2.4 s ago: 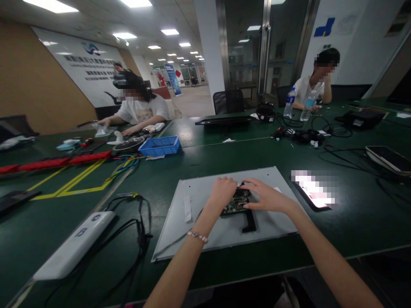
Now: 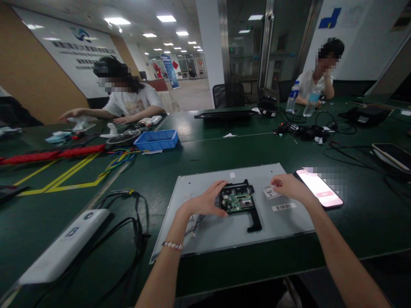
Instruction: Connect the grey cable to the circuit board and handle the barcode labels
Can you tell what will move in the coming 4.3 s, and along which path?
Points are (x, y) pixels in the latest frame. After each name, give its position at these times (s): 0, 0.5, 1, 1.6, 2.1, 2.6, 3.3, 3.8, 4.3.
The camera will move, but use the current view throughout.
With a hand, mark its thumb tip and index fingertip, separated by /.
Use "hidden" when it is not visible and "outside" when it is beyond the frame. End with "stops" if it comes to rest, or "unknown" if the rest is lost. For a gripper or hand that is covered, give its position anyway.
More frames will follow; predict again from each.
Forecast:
right hand: (276, 188)/(272, 187) (276, 184)/(274, 181) (241, 177)/(239, 174) (235, 179)/(236, 181) (230, 186)/(229, 187) stops

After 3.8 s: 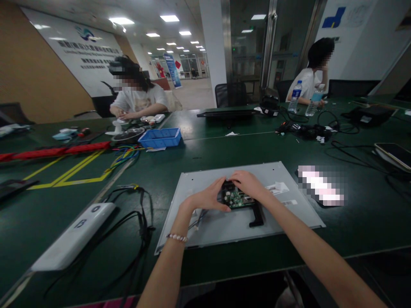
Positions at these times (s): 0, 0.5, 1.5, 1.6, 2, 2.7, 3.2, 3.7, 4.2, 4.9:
short white tape strip: (281, 187) (281, 187) (281, 187) (281, 187) (278, 180) (262, 191) (257, 196) (259, 194) (259, 192) (261, 198)
left hand: (229, 212)/(226, 177) (229, 212)/(227, 177) (229, 212)/(226, 176) (228, 213)/(226, 177) (228, 212)/(227, 176) (229, 211)/(227, 176) (248, 205)/(255, 188) (253, 205)/(261, 202) (253, 204)/(262, 196) (193, 195)/(194, 190)
right hand: (234, 181)/(229, 182) (233, 182)/(228, 182) (238, 177)/(233, 176) (246, 175)/(241, 174) (280, 185)/(273, 180) (267, 190)/(265, 190) (261, 195)/(259, 194) (261, 196)/(258, 194) (263, 193)/(259, 193) (265, 186)/(260, 185)

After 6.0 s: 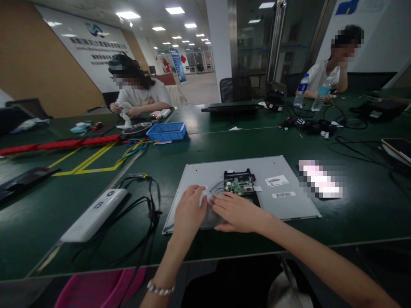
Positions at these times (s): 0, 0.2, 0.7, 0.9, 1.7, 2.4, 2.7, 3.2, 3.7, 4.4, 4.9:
long white tape strip: (205, 197) (207, 193) (210, 196) (210, 197) (209, 197) (208, 190) (198, 187) (198, 183) (196, 186) stops
short white tape strip: (258, 188) (258, 188) (258, 188) (258, 188) (259, 187) (260, 187) (269, 181) (279, 175) stops
left hand: (204, 196)/(206, 189) (209, 204)/(211, 193) (208, 204)/(210, 192) (209, 204)/(209, 191) (211, 206)/(210, 193) (210, 208)/(216, 206) (200, 200)/(204, 197) (206, 195)/(210, 192) (231, 173)/(231, 176) (238, 167)/(239, 169) (262, 173)/(261, 175)
right hand: (216, 230)/(212, 209) (215, 242)/(211, 210) (210, 250)/(211, 211) (210, 250)/(212, 212) (266, 184)/(260, 182) (261, 187)/(259, 186) (271, 180)/(270, 180) (278, 177)/(274, 175) stops

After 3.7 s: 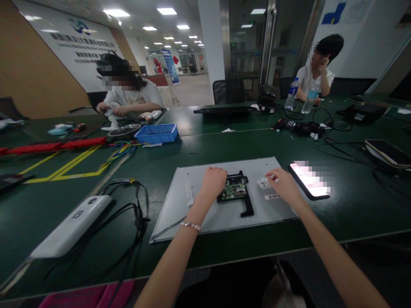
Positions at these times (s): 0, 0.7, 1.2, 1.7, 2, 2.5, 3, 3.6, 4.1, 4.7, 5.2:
small white tape piece: (223, 174) (223, 174) (223, 174) (223, 174) (223, 174) (252, 173) (235, 164) (221, 173) stops
left hand: (224, 176)/(224, 179) (231, 169)/(232, 172) (255, 175)/(254, 177) (224, 175)/(223, 167) (226, 180)/(224, 169) (228, 201)/(223, 171) stops
right hand: (270, 178)/(267, 177) (269, 179)/(265, 178) (271, 177)/(266, 176) (267, 177)/(263, 176) (257, 179)/(253, 175) (256, 175)/(254, 177) (239, 168)/(236, 169) (228, 174)/(227, 177) (227, 175)/(226, 178) (227, 175)/(225, 177) (227, 175)/(224, 175)

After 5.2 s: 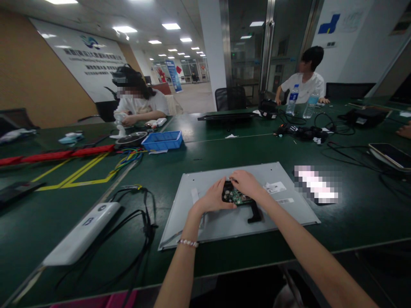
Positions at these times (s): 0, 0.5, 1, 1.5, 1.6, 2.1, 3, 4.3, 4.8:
short white tape strip: (279, 186) (275, 185) (272, 185) (258, 192) (257, 192) (255, 195) (256, 195) (267, 187) (277, 183)
left hand: (235, 208)/(227, 177) (236, 208)/(226, 177) (235, 208)/(227, 176) (235, 208)/(227, 177) (235, 208)/(227, 177) (235, 207)/(226, 177) (235, 203)/(227, 176) (232, 171)/(233, 174) (226, 174)/(228, 172)
right hand: (233, 180)/(230, 180) (268, 184)/(263, 178) (269, 186)/(267, 185) (261, 192)/(256, 192) (260, 193)/(255, 193) (258, 195)/(254, 193) (260, 196)/(255, 192) (273, 185)/(269, 185) (273, 185)/(269, 183)

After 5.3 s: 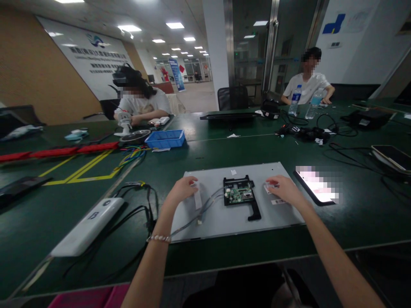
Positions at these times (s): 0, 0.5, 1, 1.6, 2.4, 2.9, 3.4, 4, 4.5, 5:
short white tape strip: (270, 187) (269, 187) (268, 186) (268, 187) (275, 186) (280, 185) (280, 185) (276, 185) (274, 185) (257, 192)
left hand: (196, 188)/(198, 181) (193, 188)/(199, 186) (217, 178)/(217, 172) (232, 181)/(228, 174) (230, 184)/(227, 178) (230, 185)/(228, 180) (229, 185)/(227, 181) (230, 184)/(227, 177) (229, 184)/(227, 177) (231, 182)/(233, 173)
right hand: (269, 188)/(266, 182) (270, 187)/(268, 184) (268, 187)/(266, 184) (268, 191)/(265, 186) (253, 177)/(249, 172) (235, 172)/(235, 173) (233, 179)/(232, 182) (269, 179)/(266, 174) (274, 186)/(271, 183) (263, 190)/(261, 188)

